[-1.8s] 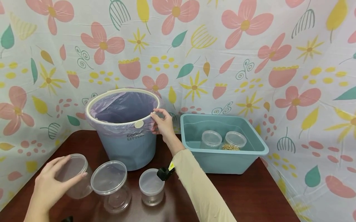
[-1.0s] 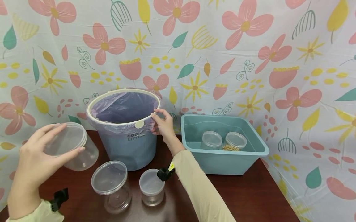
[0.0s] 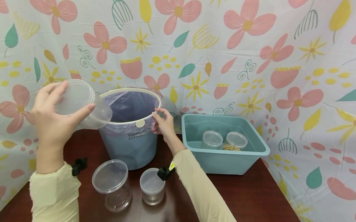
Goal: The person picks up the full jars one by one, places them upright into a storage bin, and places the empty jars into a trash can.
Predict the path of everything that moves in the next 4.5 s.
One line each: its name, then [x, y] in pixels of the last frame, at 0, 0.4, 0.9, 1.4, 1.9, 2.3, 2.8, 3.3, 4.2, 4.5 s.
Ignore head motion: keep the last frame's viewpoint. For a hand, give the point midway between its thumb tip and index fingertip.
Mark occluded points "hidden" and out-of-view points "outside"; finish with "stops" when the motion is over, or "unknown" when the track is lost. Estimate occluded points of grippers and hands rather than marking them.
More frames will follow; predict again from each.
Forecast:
frosted empty plastic jar: [85, 105] [95, 98] [109, 98] [117, 111] hidden hidden hidden hidden hidden hidden
left hand: [88, 94] [98, 88] [115, 91] [125, 108] [122, 110] [119, 113] [113, 120] [110, 133] [122, 162] [123, 169]

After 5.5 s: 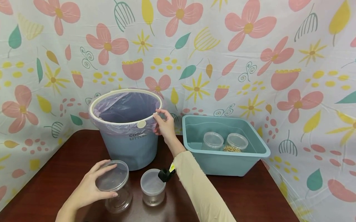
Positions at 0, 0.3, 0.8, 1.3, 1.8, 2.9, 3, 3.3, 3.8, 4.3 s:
large clear empty plastic jar: [114, 186] [114, 185] [113, 176] [106, 164] [106, 153] [108, 104] [108, 100] [110, 91] [119, 97] [127, 105]
left hand: [123, 179] [122, 177] [120, 168] [110, 158] [112, 147] [109, 93] [109, 89] [110, 81] [121, 87] [131, 97]

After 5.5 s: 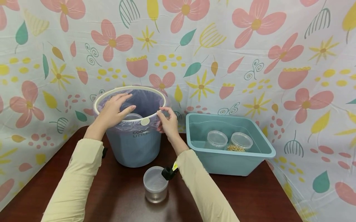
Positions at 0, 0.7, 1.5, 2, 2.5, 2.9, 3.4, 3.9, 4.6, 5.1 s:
small empty plastic jar: [156, 184] [156, 184] [156, 184] [156, 184] [156, 184] [156, 184] [156, 184] [156, 184] [158, 184] [152, 178]
left hand: [139, 102] [139, 110] [142, 129] [147, 142] [156, 157] [163, 170] [169, 181] [168, 184] [168, 185] [164, 176]

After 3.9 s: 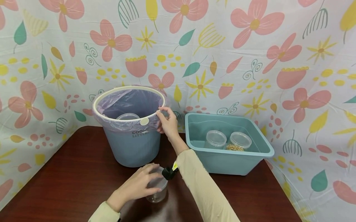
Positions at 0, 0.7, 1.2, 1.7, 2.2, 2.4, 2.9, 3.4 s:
small empty plastic jar: [156, 184] [157, 183] [151, 177] [145, 171] [137, 151] [136, 141] [129, 106] [123, 91]
left hand: [168, 184] [168, 184] [164, 175] [157, 168] [148, 148] [146, 137] [133, 97] [130, 85]

